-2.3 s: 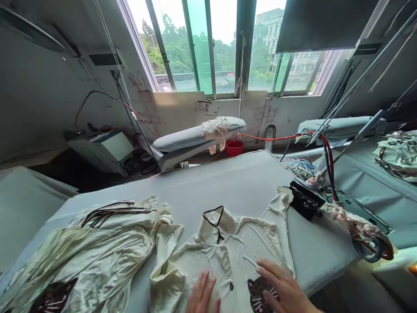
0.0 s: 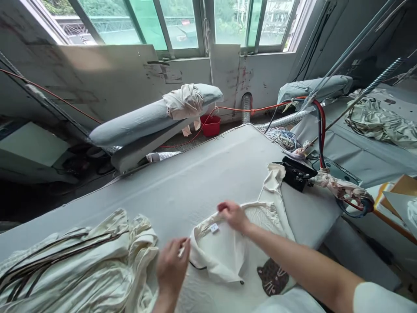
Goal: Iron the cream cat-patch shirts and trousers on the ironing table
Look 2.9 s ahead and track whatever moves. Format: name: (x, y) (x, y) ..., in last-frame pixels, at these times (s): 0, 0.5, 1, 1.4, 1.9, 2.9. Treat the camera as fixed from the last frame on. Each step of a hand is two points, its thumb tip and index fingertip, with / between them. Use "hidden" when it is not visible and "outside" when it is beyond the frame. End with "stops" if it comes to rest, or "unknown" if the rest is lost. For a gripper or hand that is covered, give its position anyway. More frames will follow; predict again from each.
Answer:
black steam iron: (298, 174) (298, 174) (295, 172) (268, 207) (235, 210) (205, 245)
cream cat-patch shirt: (238, 261) (245, 259) (242, 264) (243, 271) (230, 276) (220, 295)
left hand: (190, 240)/(190, 245) (232, 202)/(230, 211) (247, 254)/(245, 261) (229, 211)/(225, 219) (206, 219)/(204, 218) (160, 294)/(156, 303)
right hand: (222, 211)/(216, 211) (263, 200)/(263, 195) (289, 162)/(292, 155) (262, 230)/(266, 224) (225, 213)/(231, 211) (188, 246)/(197, 241)

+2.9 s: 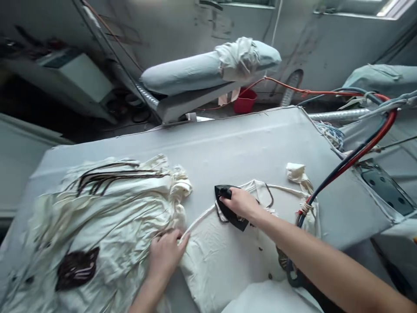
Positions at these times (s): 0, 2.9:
cream cat-patch shirt: (104, 243) outside
left hand: (189, 228)/(185, 233) outside
right hand: (221, 201)/(227, 201) (238, 284)/(242, 284)

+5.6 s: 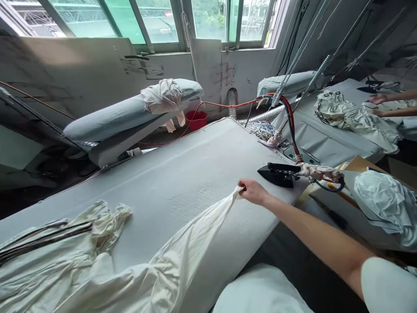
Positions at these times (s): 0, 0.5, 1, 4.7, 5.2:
cream cat-patch shirt: (153, 274) (195, 242) (218, 216) hidden (181, 189)
right hand: (242, 194)/(240, 193) (251, 203)/(252, 205) (254, 189)/(255, 189) unknown

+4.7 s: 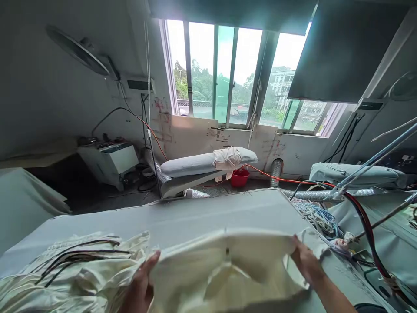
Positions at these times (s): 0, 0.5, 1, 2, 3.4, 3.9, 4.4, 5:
black steam iron: outside outside outside outside hidden (223, 243) outside outside
cream cat-patch shirt: hidden (231, 266) (230, 304) (232, 309) (225, 304) (222, 312) (223, 297) (225, 296)

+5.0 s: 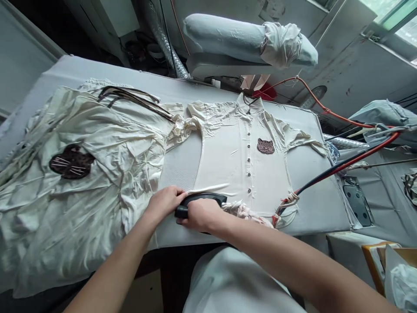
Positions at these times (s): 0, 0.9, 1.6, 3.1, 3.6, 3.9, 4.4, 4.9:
black steam iron: (201, 209) (222, 219) (220, 216) (281, 209) (328, 184) stops
cream cat-patch shirt: (244, 161) (247, 161) (246, 162) (241, 168) (237, 179) (241, 181) (247, 186) (237, 195)
left hand: (187, 194)/(186, 197) (192, 202)/(188, 205) (194, 204)/(190, 208) (202, 181)/(194, 183) unknown
right hand: (177, 222)/(189, 214) (198, 236)/(213, 230) (199, 236)/(214, 230) (282, 195)/(285, 201) (287, 209)/(282, 202) unknown

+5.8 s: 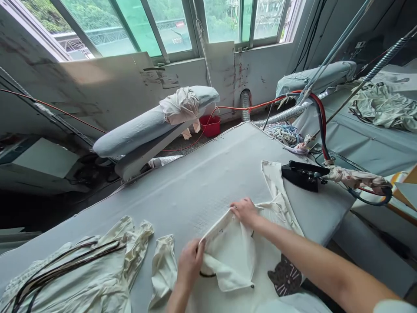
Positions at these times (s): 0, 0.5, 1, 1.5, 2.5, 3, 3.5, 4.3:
black steam iron: (304, 176) (304, 176) (304, 176) (304, 176) (304, 179) (256, 228) (248, 237) (231, 249)
cream cat-patch shirt: (241, 261) (237, 258) (251, 265) (254, 264) (248, 264) (251, 242) (239, 253) (221, 266)
left hand: (203, 242)/(206, 245) (189, 261)/(186, 269) unknown
right hand: (233, 210)/(230, 209) (215, 227)/(212, 232) (270, 204)/(273, 204) (273, 204)/(272, 194) (295, 177)/(293, 177) (249, 247)/(254, 238) (238, 245)/(245, 240) (218, 270)/(229, 259)

